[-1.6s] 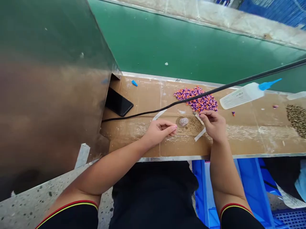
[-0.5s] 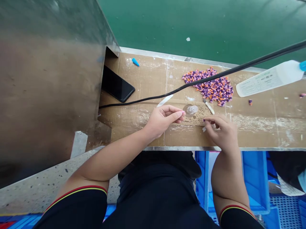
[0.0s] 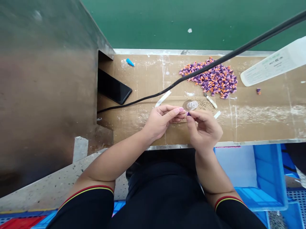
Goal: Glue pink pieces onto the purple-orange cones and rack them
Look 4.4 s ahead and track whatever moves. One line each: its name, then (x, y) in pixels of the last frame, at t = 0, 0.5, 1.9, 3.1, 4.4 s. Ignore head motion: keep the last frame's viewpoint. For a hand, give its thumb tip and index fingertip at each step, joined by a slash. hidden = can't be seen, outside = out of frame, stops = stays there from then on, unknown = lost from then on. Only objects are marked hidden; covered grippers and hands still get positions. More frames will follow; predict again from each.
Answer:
purple-orange cone: (188, 114) (183, 112) (183, 113) (185, 114) (202, 130)
small pink piece: (184, 112) (181, 110) (182, 112) (184, 112) (201, 130)
right hand: (188, 116)/(186, 114) (184, 114)/(182, 112) (184, 115)/(183, 115) (186, 115)/(185, 115) (208, 132)/(200, 130)

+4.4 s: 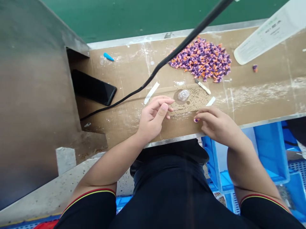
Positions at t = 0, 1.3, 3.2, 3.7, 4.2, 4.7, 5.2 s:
purple-orange cone: (197, 120) (240, 128) hidden hidden hidden hidden hidden
small pink piece: (195, 120) (239, 127) hidden hidden hidden hidden hidden
purple-orange cone: hidden hidden (193, 91) (186, 91) (200, 104) (180, 103) (175, 105)
small pink piece: hidden hidden hidden hidden (129, 157) (170, 102) (170, 104)
left hand: (166, 104)/(174, 103) (188, 103)/(177, 99) unknown
right hand: (202, 121)/(194, 121) (240, 127)/(238, 128) (189, 90)/(190, 89) (187, 92)/(187, 94) (199, 104)/(200, 107) (181, 105)/(181, 104) (175, 108)/(175, 105)

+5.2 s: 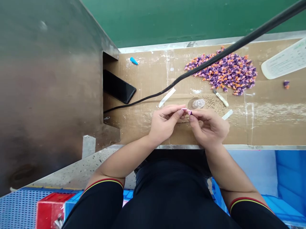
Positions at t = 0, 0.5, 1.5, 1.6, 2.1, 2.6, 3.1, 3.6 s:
purple-orange cone: (190, 113) (187, 113) (186, 113) (187, 113) (188, 112) (188, 113) (189, 112) (204, 130)
small pink piece: (185, 111) (184, 111) (186, 111) (187, 111) (187, 110) (187, 111) (188, 110) (202, 129)
left hand: (189, 111)/(188, 106) (188, 110)/(184, 109) (189, 114)/(188, 114) (189, 114)/(189, 114) (190, 121)/(190, 108) (190, 127)/(191, 111) (190, 129)/(192, 110) (183, 121)/(185, 107)
right hand: (190, 116)/(190, 113) (188, 115)/(185, 115) (188, 115)/(185, 117) (188, 115)/(184, 116) (189, 114)/(186, 114) (189, 114)/(187, 116) (191, 114)/(187, 114) (207, 131)/(203, 133)

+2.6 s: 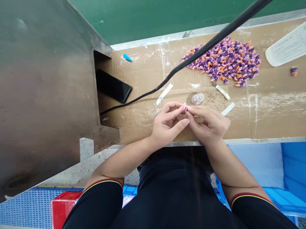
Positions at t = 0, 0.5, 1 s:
purple-orange cone: (185, 109) (187, 108) (204, 125)
small pink piece: (185, 107) (186, 106) (203, 125)
left hand: (189, 123)/(188, 107) (189, 126)/(189, 106) (181, 118)/(182, 103)
right hand: (187, 110)/(184, 112) (189, 110)/(185, 111) (207, 126)/(203, 129)

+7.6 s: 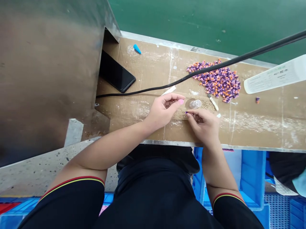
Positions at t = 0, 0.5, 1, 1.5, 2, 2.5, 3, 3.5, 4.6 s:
purple-orange cone: (187, 113) (187, 112) (195, 103) (193, 103) (191, 103) (190, 103) (187, 102) (188, 103) (191, 103)
small pink piece: (181, 102) (180, 100) (182, 101) (184, 103) (184, 103) (186, 100) (186, 100) (186, 102) (190, 100)
left hand: (185, 102)/(185, 102) (184, 101)/(185, 99) (185, 102)/(186, 100) (192, 104)/(189, 103) (193, 105)/(185, 104) (188, 100)/(184, 101) (190, 103)/(187, 102) (191, 106)/(188, 104) (186, 118)/(193, 99)
right hand: (188, 113)/(185, 114) (188, 111)/(186, 112) (196, 105)/(195, 101) (193, 107)/(192, 103) (190, 108)/(190, 103) (188, 105)/(188, 103) (187, 105)/(186, 103) (188, 105)/(186, 105) (190, 105)/(190, 104)

